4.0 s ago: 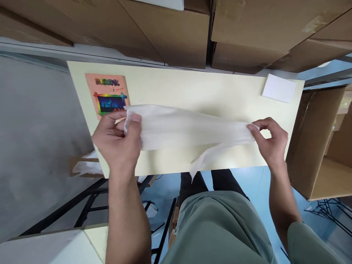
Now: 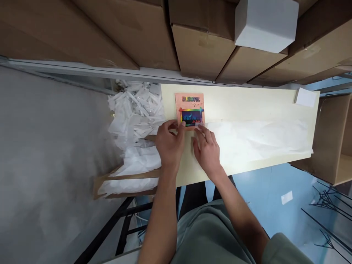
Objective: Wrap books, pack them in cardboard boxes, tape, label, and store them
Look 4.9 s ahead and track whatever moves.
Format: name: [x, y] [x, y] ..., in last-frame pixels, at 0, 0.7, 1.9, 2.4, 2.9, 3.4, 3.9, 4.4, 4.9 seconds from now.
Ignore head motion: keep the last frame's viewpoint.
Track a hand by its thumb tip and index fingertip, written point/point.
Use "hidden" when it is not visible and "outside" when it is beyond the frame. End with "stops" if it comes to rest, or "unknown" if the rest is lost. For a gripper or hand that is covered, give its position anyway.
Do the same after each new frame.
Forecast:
white translucent wrapping sheet: [256, 142] [256, 142] [263, 135] [269, 132] [266, 133] [284, 131] [280, 132] [282, 131] [305, 129]
pink book with rainbow picture: [190, 111] hidden [227, 138] [239, 136] [237, 136] [268, 133] [271, 136] [278, 132] [307, 129]
right hand: [195, 137]/[191, 127] [212, 144]/[213, 129] [244, 152]/[232, 151] [254, 150]/[249, 143] [247, 145]/[244, 141] [286, 138]/[280, 134] [270, 136]/[265, 134] [288, 139]/[284, 133] [314, 137]/[313, 131]

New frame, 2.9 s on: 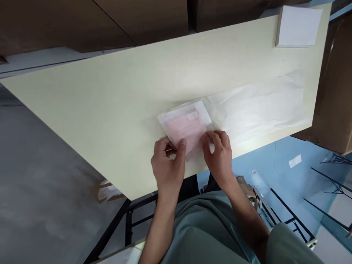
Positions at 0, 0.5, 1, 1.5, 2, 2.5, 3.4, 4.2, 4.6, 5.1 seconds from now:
white translucent wrapping sheet: [234, 114] [260, 106] [260, 107] [265, 103] [299, 93] [291, 93] [66, 116] [69, 127] stops
pink book with rainbow picture: [186, 131] [235, 115] [243, 117] [259, 106] [305, 91] [293, 92] [64, 120] [69, 127] stops
left hand: [184, 141]/[178, 142] [228, 126]/[221, 123] [245, 119]/[237, 123] [249, 116]/[239, 116] [304, 105]/[291, 105] [298, 100]/[285, 102] [59, 146]/[34, 133] [32, 217]/[17, 206] outside outside
right hand: [206, 139]/[203, 134] [261, 119]/[252, 113] [244, 116]/[238, 114] [273, 115]/[268, 106] [315, 104]/[316, 93] [293, 105]/[291, 100] [94, 131]/[82, 122] [68, 188]/[38, 173] outside outside

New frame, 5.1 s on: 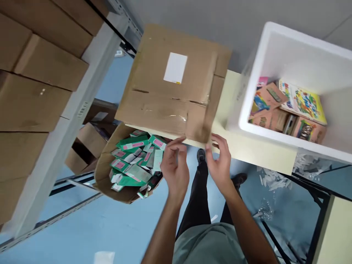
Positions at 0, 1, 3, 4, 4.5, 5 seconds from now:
cardboard box with white label: [173, 84] hidden outside outside outside outside
left hand: [185, 146]/[188, 147] [78, 143]/[90, 125] outside outside outside outside
right hand: [210, 146]/[210, 138] outside outside outside outside outside

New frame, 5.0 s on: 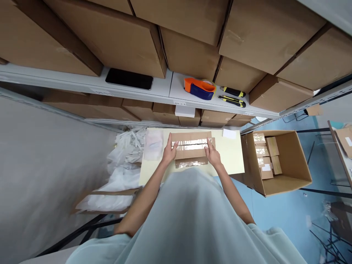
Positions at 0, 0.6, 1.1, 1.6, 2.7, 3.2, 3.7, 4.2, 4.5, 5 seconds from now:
orange and blue tape dispenser: [200, 89] [200, 89] [200, 89] [193, 86] [205, 158] [207, 162] [212, 150] [207, 147] stops
left hand: [179, 140]/[172, 133] [183, 144]/[179, 136] [195, 114]/[198, 105] [186, 109]/[186, 100] [201, 155]/[199, 142] [202, 156]/[205, 160] [169, 147]/[168, 149] [171, 147]/[172, 147] [174, 146]/[175, 147] [181, 146]/[179, 145]
right hand: [206, 147]/[208, 138] [210, 151]/[212, 143] [204, 111]/[203, 98] [199, 97]/[200, 89] [205, 170]/[205, 163] [209, 175]/[211, 170] [213, 156]/[216, 154] [206, 153]/[210, 150] [205, 153]/[209, 151] [207, 155]/[211, 152]

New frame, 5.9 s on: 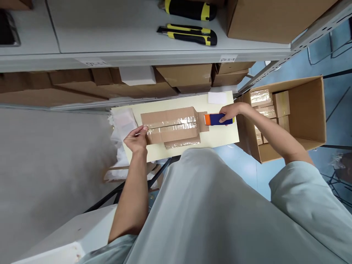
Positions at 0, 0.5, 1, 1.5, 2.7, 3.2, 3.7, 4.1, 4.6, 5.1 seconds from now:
cardboard box with white label: [172, 127] [172, 127] [172, 127] [172, 127] [169, 130] [167, 122] [168, 128] [161, 118] [158, 122] [167, 126]
orange and blue tape dispenser: [218, 119] [216, 117] [130, 61] outside [81, 3] stops
left hand: [146, 125]/[143, 129] [145, 127]/[143, 128] [114, 95]/[108, 64] [118, 105]/[111, 88] [137, 132]/[139, 127] [146, 144]/[148, 140] [137, 122]/[141, 120] [143, 136]/[143, 133] [152, 127]/[154, 121] [159, 146]/[160, 140]
right hand: [220, 127]/[224, 122] [213, 125]/[214, 121] [134, 83]/[140, 69] [84, 18]/outside [192, 125]/[194, 123] [193, 136]/[193, 137] [188, 117]/[189, 120] [198, 125]/[192, 127] [171, 121]/[164, 113] [185, 106]/[183, 106]

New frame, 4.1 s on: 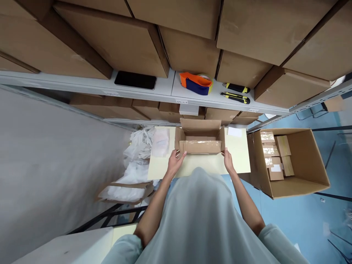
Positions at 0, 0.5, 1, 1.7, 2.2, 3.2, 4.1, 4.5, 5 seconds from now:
white translucent wrapping sheet: [161, 142] [161, 142] [161, 142] [161, 142] [164, 140] [197, 145] [202, 149] stops
pink book with rainbow picture: [161, 142] [161, 142] [161, 142] [161, 142] [164, 140] [197, 145] [202, 149] stops
cardboard box with white label: [200, 139] [202, 140] [201, 146] [202, 143] [202, 143] [202, 143] [204, 143] [198, 151] [197, 150]
left hand: [185, 149]/[182, 148] [198, 143]/[197, 139] [190, 161]/[191, 156] [164, 156]/[165, 148] [165, 153]/[162, 147] [189, 148]/[191, 143] [184, 152]/[185, 145] [196, 168]/[192, 156] [192, 152]/[174, 135]
right hand: [228, 146]/[219, 149] [212, 140]/[207, 134] [216, 133]/[213, 133] [165, 152]/[166, 146] [164, 144]/[170, 144] unknown

